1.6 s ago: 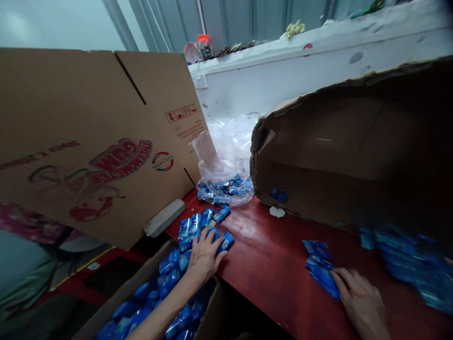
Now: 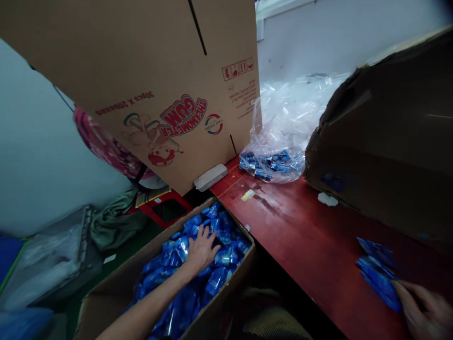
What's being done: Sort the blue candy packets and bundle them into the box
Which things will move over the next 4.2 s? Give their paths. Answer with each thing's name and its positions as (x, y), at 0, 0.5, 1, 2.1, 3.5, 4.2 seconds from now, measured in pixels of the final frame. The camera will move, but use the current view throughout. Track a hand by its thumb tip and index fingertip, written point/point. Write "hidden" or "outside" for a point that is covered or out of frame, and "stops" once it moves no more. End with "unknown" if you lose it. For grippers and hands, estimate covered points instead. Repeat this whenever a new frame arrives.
bunch of blue candy packets: (202, 247) (184, 268) hidden hidden hidden hidden
blue printed wrapper sleeve: hidden hidden (386, 275) (412, 280) (404, 288) (412, 303)
left hand: (218, 245)/(217, 233) (173, 276)/(168, 268) (285, 251)/(284, 232) (428, 283)/(413, 288) (400, 284)/(391, 286) (407, 291)/(397, 295)

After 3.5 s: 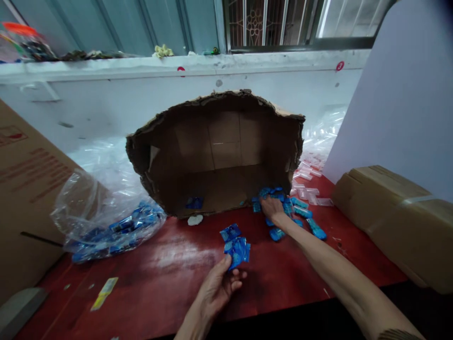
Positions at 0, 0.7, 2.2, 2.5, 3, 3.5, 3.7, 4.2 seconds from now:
clear candy case with blue cap: (270, 217) (261, 248) (259, 256) (253, 261) (251, 264) (251, 264) (252, 264) (237, 262)
left hand: (233, 256)/(234, 261) (235, 257)/(237, 263) (224, 253)/(227, 259) (227, 254)/(229, 263) (224, 256)/(225, 264) (225, 256)/(226, 263) (226, 256)/(227, 264) (233, 258)/(237, 257)
right hand: (260, 201)/(261, 198) (256, 249)/(255, 234) (262, 257)/(265, 256) (255, 258)/(257, 260) (257, 259)/(257, 260) (257, 260)/(257, 258) (257, 262)/(257, 259) (246, 266)/(242, 253)

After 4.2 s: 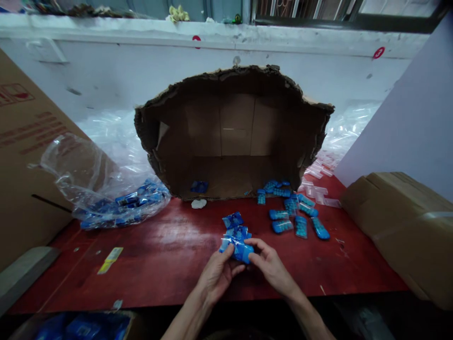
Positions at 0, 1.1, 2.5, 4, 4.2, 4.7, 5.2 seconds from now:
blue printed wrapper sleeve: (236, 249) (236, 251) (151, 242) stops
clear candy case with blue cap: (241, 251) (240, 254) (151, 242) stops
blue printed wrapper sleeve: hidden hidden (237, 238) (239, 243) (237, 244) (238, 248) (237, 249)
clear candy case with blue cap: (301, 227) (301, 227) (301, 227) (304, 224) (294, 229) (267, 240) (261, 241)
left hand: (235, 246)/(238, 245) (241, 246)/(247, 246) (222, 247)/(224, 247) (240, 240)/(239, 249) (238, 242)/(237, 251) stops
right hand: (247, 255)/(244, 242) (245, 267)/(241, 238) (246, 231)/(243, 236) (293, 220)/(299, 213) (288, 223)/(292, 219) (274, 238)/(272, 227) (266, 243)/(267, 228)

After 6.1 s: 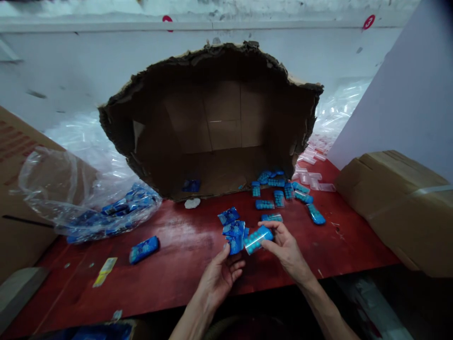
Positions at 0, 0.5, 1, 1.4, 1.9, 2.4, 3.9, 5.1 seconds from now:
blue printed wrapper sleeve: (235, 246) (235, 249) (234, 245) (237, 245) (239, 249) (244, 254) (162, 234) (162, 234)
clear candy case with blue cap: (258, 240) (255, 240) (248, 251) (244, 248) (243, 251) (246, 256) (162, 234) (162, 234)
left hand: (231, 245)/(236, 248) (233, 248)/(236, 250) (234, 243)/(235, 241) (236, 243)/(237, 242) (239, 247)/(243, 252) (245, 252)/(250, 252) (160, 253)/(175, 245) (241, 236)/(242, 244)
right hand: (263, 241)/(265, 226) (260, 243)/(262, 227) (252, 260)/(255, 249) (255, 259)/(252, 241) (252, 258)/(252, 233) (253, 270)/(249, 231) (244, 232)/(242, 226) (243, 235)/(242, 244)

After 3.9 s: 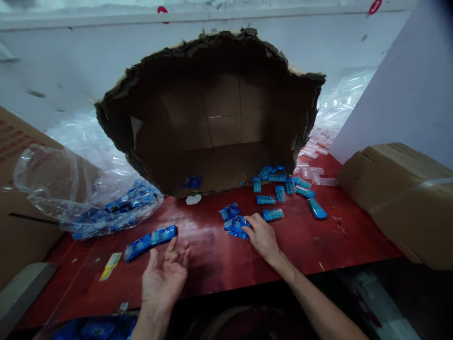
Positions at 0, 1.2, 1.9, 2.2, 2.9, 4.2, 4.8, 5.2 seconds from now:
blue printed wrapper sleeve: (239, 230) (240, 235) (238, 241) (239, 242) (233, 239) (242, 249) (241, 249) (174, 233)
clear candy case with blue cap: (273, 214) (273, 214) (268, 209) (259, 230) (249, 241) (246, 251) (244, 250) (174, 233)
left hand: (163, 248)/(177, 239) (242, 231)/(243, 238) (233, 236)/(236, 246) (234, 236)/(238, 246) (231, 233)/(236, 238) (244, 246)/(253, 243) (247, 249)/(254, 246) (175, 246)/(186, 241)
right hand: (246, 227)/(243, 221) (244, 230)/(244, 238) (264, 211)/(263, 199) (269, 226)/(263, 215) (255, 252)/(256, 233) (255, 265)/(250, 222) (254, 262)/(247, 227) (244, 228)/(242, 222)

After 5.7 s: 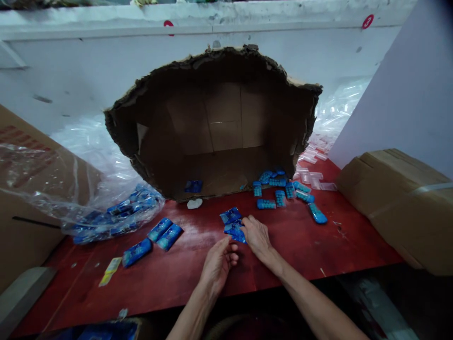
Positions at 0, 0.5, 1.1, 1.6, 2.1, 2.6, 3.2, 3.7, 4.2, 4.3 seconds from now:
blue printed wrapper sleeve: (237, 233) (235, 238) (239, 238) (242, 236) (238, 241) (241, 243) (243, 247) (239, 243) (241, 247) (241, 247)
clear candy case with blue cap: (266, 204) (266, 204) (266, 204) (266, 204) (262, 205) (269, 222) (269, 222) (265, 232) (263, 243) (263, 244)
left hand: (231, 239)/(232, 240) (236, 239)/(237, 243) (243, 237)/(243, 241) (244, 236)/(247, 240) (237, 240)/(237, 245) (244, 243)/(243, 247) (238, 240)/(241, 246) (234, 241)/(236, 247) stops
right hand: (244, 227)/(243, 228) (244, 239)/(242, 245) (243, 235)/(244, 239) (248, 228)/(250, 238) (260, 209)/(259, 200) (257, 232)/(256, 218) (250, 237)/(247, 222) (269, 238)/(264, 228) (268, 251)/(259, 238) (268, 253)/(260, 239)

